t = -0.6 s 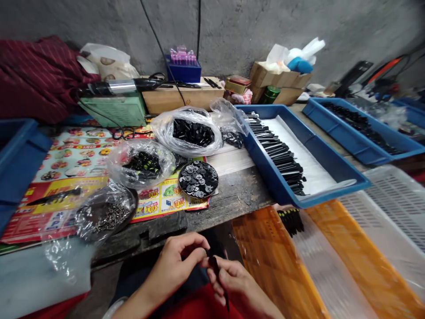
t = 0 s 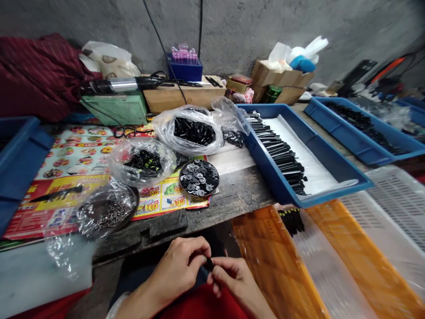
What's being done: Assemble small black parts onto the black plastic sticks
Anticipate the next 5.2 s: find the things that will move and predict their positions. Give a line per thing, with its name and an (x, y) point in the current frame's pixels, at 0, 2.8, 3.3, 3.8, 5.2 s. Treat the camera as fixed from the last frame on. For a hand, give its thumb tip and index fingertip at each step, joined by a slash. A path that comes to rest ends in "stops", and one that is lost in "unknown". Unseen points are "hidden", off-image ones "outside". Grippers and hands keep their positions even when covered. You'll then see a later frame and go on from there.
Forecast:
black plastic stick: (212, 270) hidden (182, 275) (197, 271) hidden

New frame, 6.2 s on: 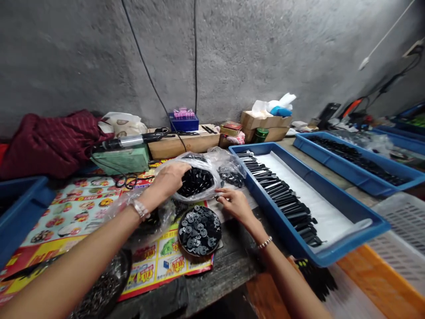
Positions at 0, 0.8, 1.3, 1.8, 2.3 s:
black plastic stick: hidden (217, 309) outside outside outside
small black plastic tip piece: hidden (187, 280) outside outside outside
left hand: (180, 176)/(192, 172) (185, 277)/(191, 269) outside outside outside
right hand: (220, 199)/(214, 203) (217, 297)/(211, 317) outside outside outside

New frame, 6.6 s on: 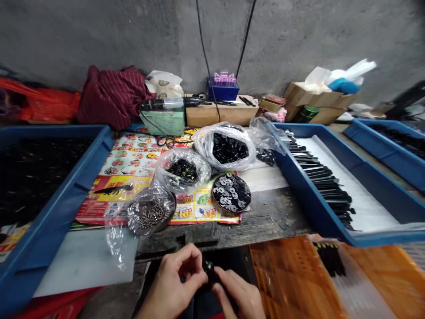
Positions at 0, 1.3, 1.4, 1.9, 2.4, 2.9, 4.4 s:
black plastic stick: (212, 278) (214, 293) (214, 292) (217, 293) outside (220, 314) (174, 248)
small black plastic tip piece: (207, 266) (204, 274) (203, 270) (206, 275) (202, 312) (204, 302) (184, 235)
left hand: (200, 274)/(198, 277) (209, 284)/(209, 275) (208, 282)/(209, 271) (207, 285)/(213, 275) outside (202, 309)/(213, 310) (177, 235)/(184, 234)
right hand: (218, 289)/(210, 272) (212, 299)/outside (213, 295)/outside (217, 296)/outside outside outside (214, 239)/(202, 238)

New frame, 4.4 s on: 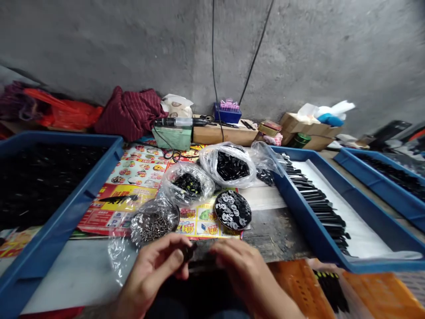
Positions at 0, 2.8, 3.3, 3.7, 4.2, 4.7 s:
black plastic stick: (182, 261) (175, 257) (194, 257) (197, 255) (206, 266) (207, 271)
small black plastic tip piece: (192, 248) (184, 240) (202, 238) (207, 237) (211, 243) (215, 248)
left hand: (186, 247)/(191, 247) (179, 257)/(178, 249) (196, 259)/(194, 250) (199, 257)/(197, 247) (202, 261)/(203, 254) (205, 266)/(207, 259)
right hand: (219, 254)/(208, 253) (201, 229)/(196, 234) unknown

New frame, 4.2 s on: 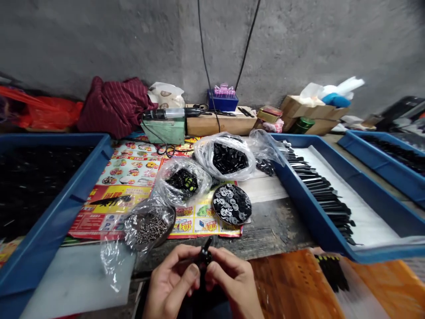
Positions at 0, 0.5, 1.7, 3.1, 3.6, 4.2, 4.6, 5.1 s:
black plastic stick: (203, 269) (204, 274) (202, 278) (206, 275) (213, 277) (218, 286) (216, 288) (217, 289)
small black plastic tip piece: (208, 244) (212, 249) (211, 254) (215, 256) (221, 259) (227, 267) stops
left hand: (198, 264)/(200, 255) (201, 270)/(204, 260) (202, 276)/(204, 272) (207, 275)/(208, 269) (211, 281)/(212, 277) (218, 291)/(221, 286) (220, 294)/(222, 292) (219, 294)/(218, 283)
right hand: (207, 264)/(201, 253) (208, 267)/(205, 257) (205, 274)/(205, 274) (218, 262)/(216, 255) (219, 268)/(217, 265) (224, 267)/(223, 298) (219, 281)/(222, 299) (222, 284)/(216, 282)

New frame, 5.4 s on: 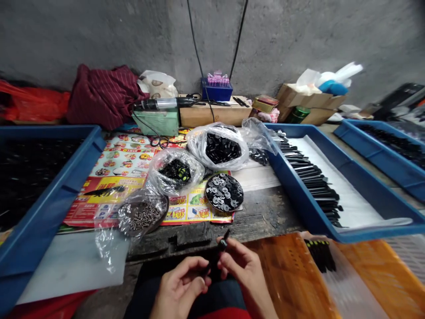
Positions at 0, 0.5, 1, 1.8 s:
right hand: (220, 254)/(215, 246) (211, 270)/(205, 274) (223, 262)/(216, 257) (209, 269)/(207, 279)

